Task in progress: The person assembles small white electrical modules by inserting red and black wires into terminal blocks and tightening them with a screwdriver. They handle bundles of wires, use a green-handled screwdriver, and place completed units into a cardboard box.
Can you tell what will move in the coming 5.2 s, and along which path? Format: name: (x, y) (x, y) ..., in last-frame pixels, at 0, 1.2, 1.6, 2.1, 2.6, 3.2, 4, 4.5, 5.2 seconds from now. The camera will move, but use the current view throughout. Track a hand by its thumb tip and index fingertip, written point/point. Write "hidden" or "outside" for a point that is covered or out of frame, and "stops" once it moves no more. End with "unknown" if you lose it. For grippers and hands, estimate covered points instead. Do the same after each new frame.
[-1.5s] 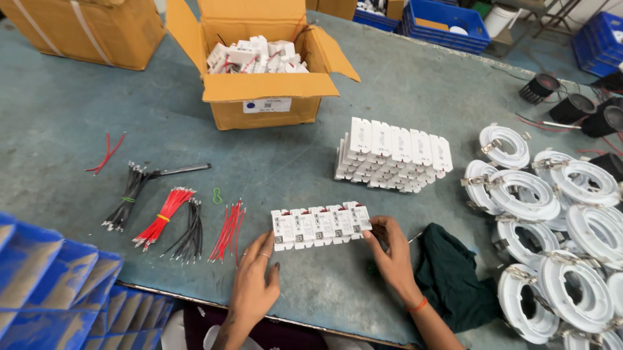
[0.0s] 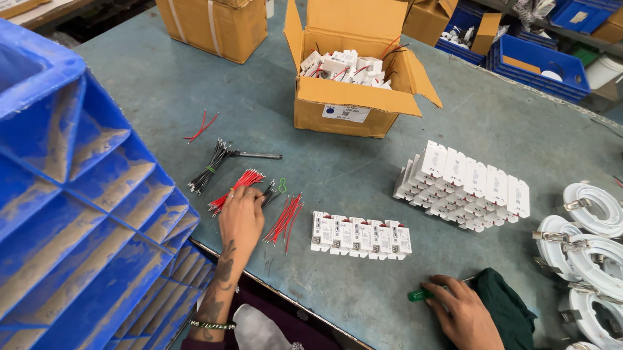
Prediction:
green-handled screwdriver: (428, 293) (437, 282) (453, 270) (453, 279) (439, 278) (351, 234) (335, 227) (331, 224) (329, 226)
small bunch of black wires: (266, 193) (258, 174) (260, 182) (339, 248) (350, 263) (292, 245) (300, 243) (304, 242) (309, 243)
left hand: (261, 198)/(258, 198) (253, 184)/(254, 183) (265, 186)/(266, 187) (351, 249)/(351, 247) (356, 267)/(356, 264) (308, 247)/(307, 247) (312, 243)/(309, 247) (313, 241)/(310, 241) (315, 241)/(314, 238)
right hand: (429, 303)/(423, 283) (438, 291)/(438, 275) (448, 278)/(453, 263) (487, 264)/(467, 265) (474, 246)/(460, 269) (386, 198)/(377, 233) (364, 181)/(362, 217) (356, 180)/(357, 215) (349, 184)/(350, 216)

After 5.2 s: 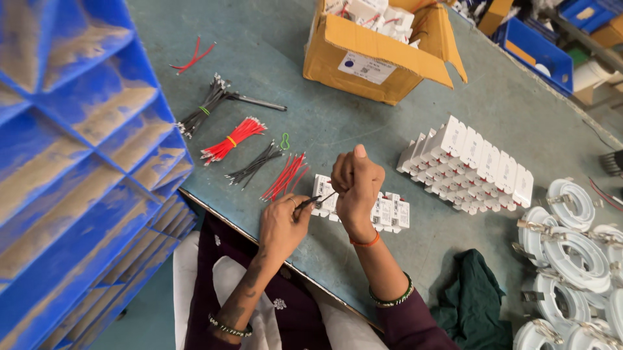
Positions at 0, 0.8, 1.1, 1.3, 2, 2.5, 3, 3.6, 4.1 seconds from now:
green-handled screwdriver: (337, 192) (335, 191) (354, 189) (374, 201) (364, 202) (361, 202) stops
small bunch of black wires: (304, 205) (292, 182) stops
small bunch of black wires: hidden (258, 151) (273, 161) (312, 207) (311, 210) (307, 212) (311, 207) (314, 208) (290, 217)
left hand: (309, 204)/(308, 201) (255, 153)/(253, 147) (276, 165)/(274, 158) (322, 209)/(319, 203) (307, 213)/(311, 206) (310, 215)/(311, 209) (318, 207)/(320, 200) (322, 212)/(319, 201) (306, 207)/(307, 208)
right hand: (362, 150)/(356, 184) (357, 152)/(350, 186) (395, 149)/(379, 183) (423, 162)/(405, 196) (399, 167)/(387, 201) (397, 167)/(385, 201) (391, 169)/(378, 202) (396, 169)/(381, 200) (387, 164)/(376, 198)

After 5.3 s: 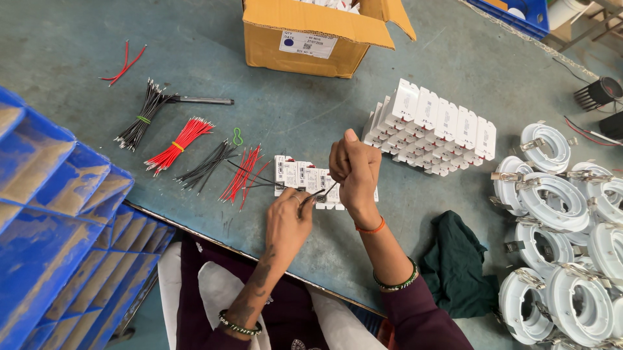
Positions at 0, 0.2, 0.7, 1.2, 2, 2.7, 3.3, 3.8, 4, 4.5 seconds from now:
green-handled screwdriver: (337, 182) (336, 182) (343, 184) (335, 180) (356, 178) (359, 184) stops
small bunch of black wires: (308, 199) (310, 200) (291, 205) (269, 214) (324, 204) (332, 201) stops
left hand: (312, 200)/(309, 195) (313, 200)/(310, 194) (300, 197)/(300, 192) (274, 203)/(280, 171) (330, 204)/(327, 203) stops
right hand: (351, 134)/(353, 172) (351, 135)/(352, 173) (366, 135)/(363, 175) (345, 134)/(349, 171) (365, 126)/(366, 165) (376, 138)/(375, 177) (378, 140)/(376, 178) (380, 141)/(379, 182) (379, 141)/(378, 181) (384, 140)/(382, 180)

